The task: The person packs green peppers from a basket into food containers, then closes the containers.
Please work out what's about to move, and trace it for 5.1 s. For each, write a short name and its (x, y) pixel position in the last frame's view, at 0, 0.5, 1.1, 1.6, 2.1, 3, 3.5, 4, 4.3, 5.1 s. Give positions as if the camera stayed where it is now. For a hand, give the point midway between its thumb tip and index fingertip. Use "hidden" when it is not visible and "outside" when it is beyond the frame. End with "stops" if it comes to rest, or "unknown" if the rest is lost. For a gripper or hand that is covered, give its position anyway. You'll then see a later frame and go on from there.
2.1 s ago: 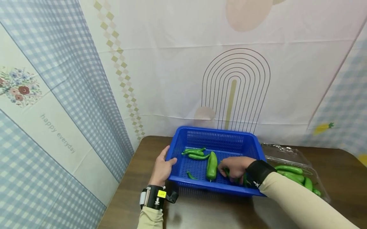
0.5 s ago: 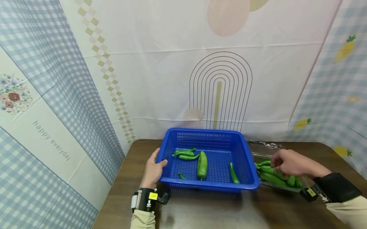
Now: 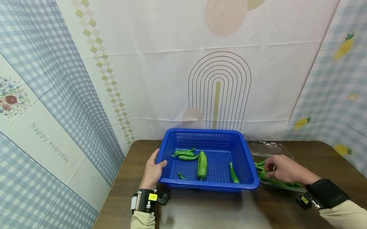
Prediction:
tapered green pepper: (233, 174) (233, 174) (233, 174) (233, 174) (233, 174) (233, 174) (231, 180) (227, 178) (228, 177) (223, 169)
right hand: (267, 176) (270, 178) (267, 179) (266, 181) (266, 172) (230, 174) (228, 177) (221, 176) (221, 175) (220, 170)

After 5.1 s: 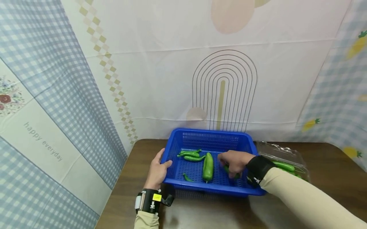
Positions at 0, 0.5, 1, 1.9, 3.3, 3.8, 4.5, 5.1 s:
tapered green pepper: (231, 172) (251, 151) (272, 162) (271, 169) (270, 171) (271, 171) hidden hidden
large thick green pepper: (208, 167) (208, 167) (208, 167) (208, 167) (208, 167) (208, 167) (201, 171) (210, 169)
right hand: (228, 172) (248, 151) (274, 166) (272, 172) (276, 175) (266, 162) (198, 176) (208, 175)

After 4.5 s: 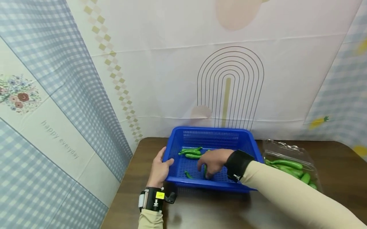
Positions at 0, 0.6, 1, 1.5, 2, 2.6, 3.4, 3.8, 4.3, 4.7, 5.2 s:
small green pepper: (189, 175) hidden hidden hidden hidden (216, 166) (253, 145) (273, 156) (272, 161) (275, 164) (275, 165)
large thick green pepper: (207, 169) (215, 168) (217, 165) (227, 165) stops
right hand: (203, 174) (213, 173) (215, 172) (215, 173) (214, 173) (215, 168) (248, 144) (269, 156) (266, 163) (270, 165) (270, 167)

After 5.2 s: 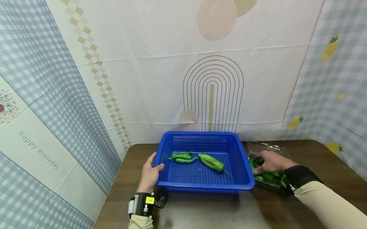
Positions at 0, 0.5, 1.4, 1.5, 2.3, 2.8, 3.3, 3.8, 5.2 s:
pair of thin green peppers: (181, 155) (181, 155) (181, 155) (178, 156) (190, 169) (193, 165) (202, 164) (209, 155) (266, 158)
right hand: (254, 165) (256, 138) (185, 162) (186, 162) (194, 162) (199, 169) (207, 166) (216, 156) (272, 163)

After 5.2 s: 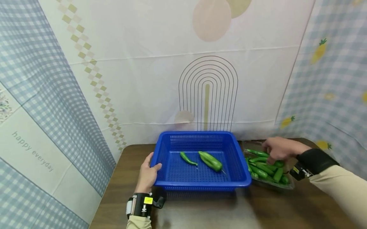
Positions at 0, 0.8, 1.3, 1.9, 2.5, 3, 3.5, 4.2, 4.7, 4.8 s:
pair of thin green peppers: (261, 156) (268, 166) (268, 169) (267, 173) (266, 172) (266, 171) (265, 171) (264, 169) hidden hidden
right hand: (267, 160) (277, 172) (272, 175) (281, 179) (274, 176) (274, 177) (270, 175) (271, 170) (242, 148) (231, 144)

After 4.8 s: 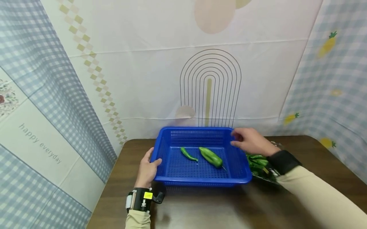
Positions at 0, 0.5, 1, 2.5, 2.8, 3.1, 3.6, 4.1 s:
large thick green pepper: (211, 157) (210, 158) (207, 166) (204, 167) (204, 167) (203, 169) (209, 157) hidden
right hand: (232, 141) (211, 156) (205, 162) (206, 166) (207, 168) (205, 170) (212, 159) unknown

